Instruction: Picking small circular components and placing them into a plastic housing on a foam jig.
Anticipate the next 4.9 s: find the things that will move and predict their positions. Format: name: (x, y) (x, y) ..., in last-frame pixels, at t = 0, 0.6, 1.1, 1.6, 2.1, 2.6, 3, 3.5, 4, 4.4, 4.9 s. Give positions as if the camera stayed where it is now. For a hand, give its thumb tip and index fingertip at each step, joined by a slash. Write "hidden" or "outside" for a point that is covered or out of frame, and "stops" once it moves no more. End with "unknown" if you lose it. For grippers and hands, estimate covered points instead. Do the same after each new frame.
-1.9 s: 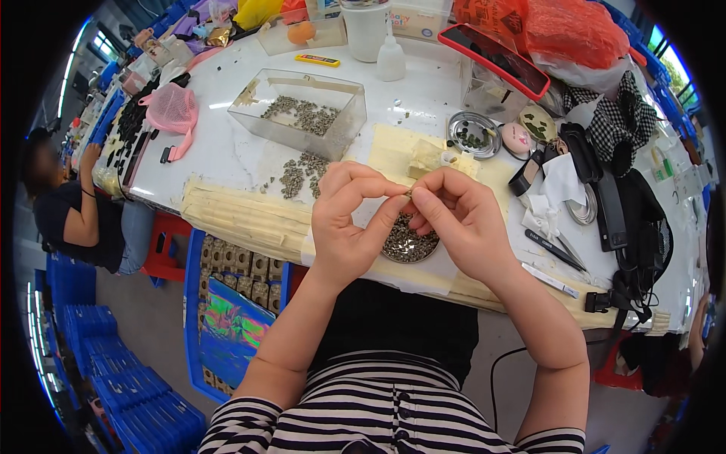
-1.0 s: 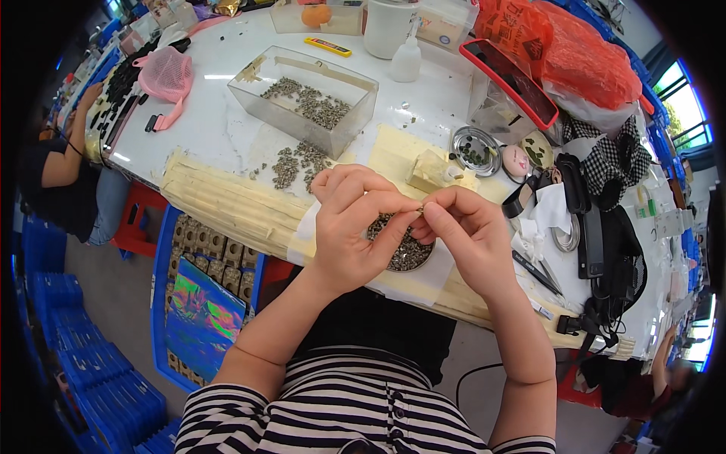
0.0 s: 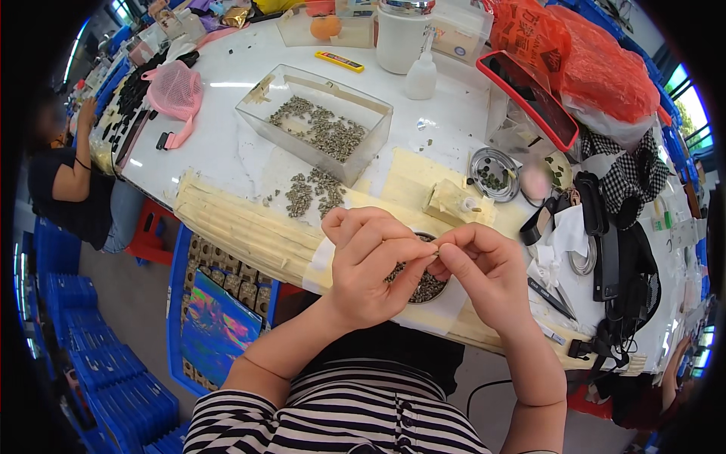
small metal component: (437, 252) (437, 250) (447, 256) (439, 243) (443, 255) (435, 249) (435, 243) (434, 252) (435, 246) (433, 244) (421, 235)
left hand: (423, 252)/(426, 248) (421, 252)/(425, 245) (435, 258)/(441, 249) (425, 245)/(428, 238) (432, 254)/(434, 246) (425, 252)/(426, 243) (421, 246)/(427, 238) (424, 256)/(424, 246) (423, 247)/(427, 239) (422, 246)/(423, 239) (412, 239)/(412, 233)
right hand: (444, 250)/(434, 246) (442, 253)/(445, 245) (450, 252)/(443, 254) (444, 251)/(450, 245) (442, 248)/(434, 248) (444, 246)/(431, 250) (440, 250)/(445, 244) (444, 247)/(435, 255) (438, 250)/(440, 248) (436, 253)/(437, 246) (432, 264)/(427, 232)

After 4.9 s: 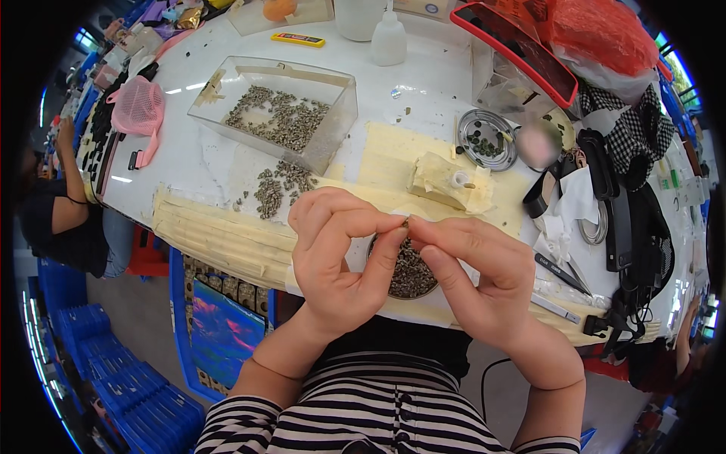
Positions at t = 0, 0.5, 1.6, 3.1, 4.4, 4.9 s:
small metal component: (406, 224) (419, 243) (415, 237) (424, 239) stops
left hand: (397, 228)/(395, 222) (409, 243)/(408, 235) (405, 237)/(406, 231) (404, 239)/(410, 234) (411, 243)/(413, 238) (411, 239)/(410, 234)
right hand: (422, 256)/(411, 221) (430, 243)/(407, 229) (432, 240)/(411, 221) (429, 239)/(416, 232) (429, 236)/(424, 238) (431, 241)/(439, 235)

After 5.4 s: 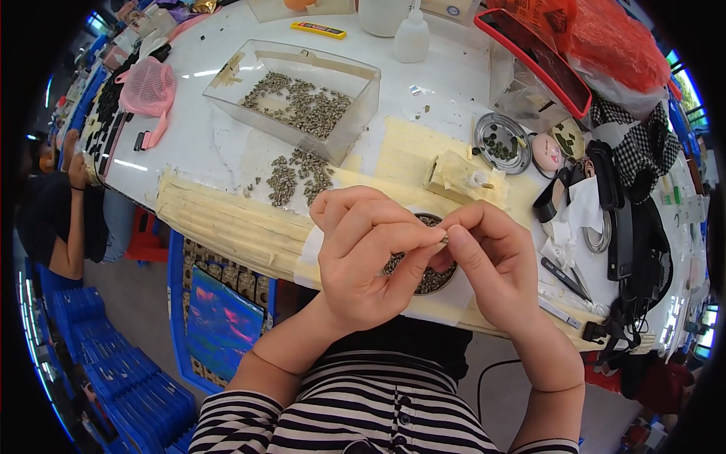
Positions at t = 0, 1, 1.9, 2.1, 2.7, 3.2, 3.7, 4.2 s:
small metal component: (445, 239) (448, 246) (442, 230) (445, 234) (443, 233) (446, 236) (444, 238) (427, 218)
left hand: (428, 242)/(432, 233) (427, 241)/(432, 238) (425, 233)/(430, 226) (426, 234)/(431, 231) (424, 234)/(430, 226) (428, 237)/(430, 231) (426, 236)/(428, 233) (412, 223)/(415, 218)
right hand: (448, 231)/(441, 236) (446, 236)/(443, 237) (450, 237)/(455, 234) (451, 234)/(451, 234) (448, 234)/(456, 232) (451, 226)/(443, 234) (449, 230)/(438, 238) (439, 246)/(437, 218)

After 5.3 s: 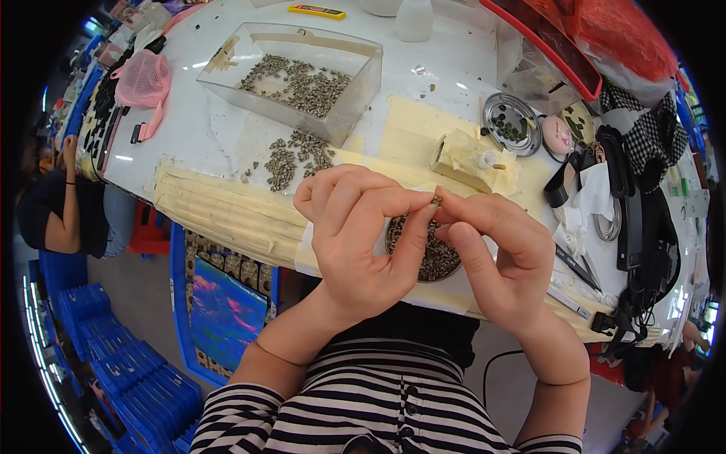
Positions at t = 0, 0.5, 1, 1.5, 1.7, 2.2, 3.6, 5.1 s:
small metal component: (437, 201) (445, 205) (445, 218) (446, 213) (445, 214) (435, 205) (436, 208) (446, 213)
left hand: (420, 205)/(420, 201) (423, 208)/(427, 203) (432, 223)/(434, 213) (430, 219)/(436, 208) (430, 219)/(437, 208) (414, 208)/(423, 196) (413, 207)/(424, 202) (433, 218)/(436, 208)
right hand: (447, 230)/(441, 193) (451, 217)/(452, 199) (456, 213)/(444, 219) (456, 214)/(464, 215) (451, 218)/(457, 216) (444, 220)/(452, 209) (445, 223)/(452, 216) (451, 213)/(453, 212)

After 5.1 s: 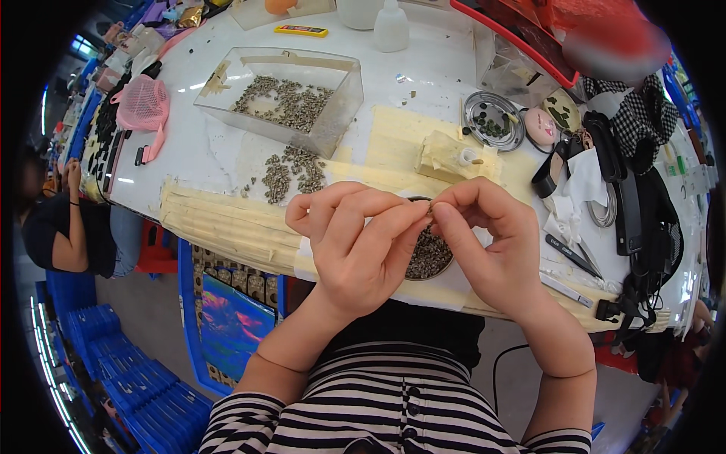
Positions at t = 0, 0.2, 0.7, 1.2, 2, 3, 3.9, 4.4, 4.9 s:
small metal component: (431, 212) (427, 212) (423, 210) (421, 221) (428, 218) (422, 217) (407, 202) stops
left hand: (419, 218)/(420, 208) (418, 220)/(415, 208) (408, 216)/(409, 208) (413, 224)/(412, 215) (415, 224)/(418, 211) (413, 220)/(413, 213) (402, 206)/(399, 199) stops
right hand: (436, 211)/(439, 210) (435, 214)/(437, 214) (432, 221)/(435, 214) (431, 220)/(419, 221) (433, 219)/(440, 219) (428, 218)/(429, 221) (426, 224)/(415, 198) (428, 227)/(413, 201) (430, 224)/(416, 195)

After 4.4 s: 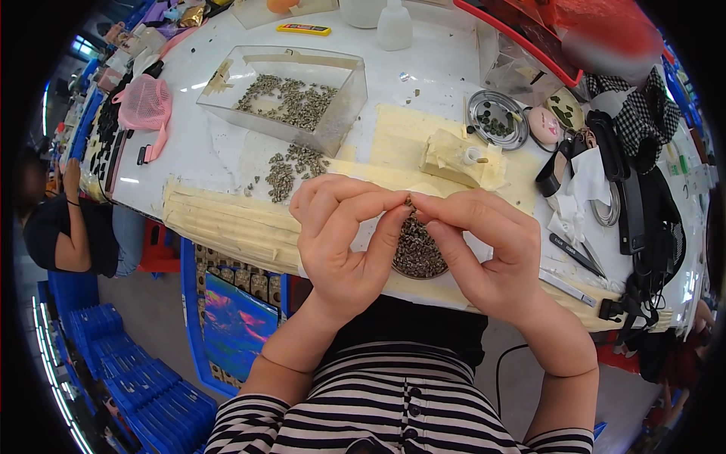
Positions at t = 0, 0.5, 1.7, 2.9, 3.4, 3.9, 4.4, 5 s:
small metal component: (408, 201) (412, 201) (416, 201) (426, 222) (415, 203) (413, 202) (416, 203) (419, 211)
left hand: (405, 210)/(399, 196) (403, 209)/(401, 196) (408, 207)/(408, 199) (416, 223)/(416, 217) (405, 208)/(407, 200) (405, 208)/(405, 200) (405, 208)/(402, 201) (410, 215)/(407, 208)
right hand: (433, 225)/(419, 199) (435, 223)/(421, 193) (440, 215)/(429, 198) (436, 218)/(424, 226) (450, 213)/(436, 191) (439, 224)/(420, 199) (437, 219)/(426, 200) (436, 215)/(424, 206)

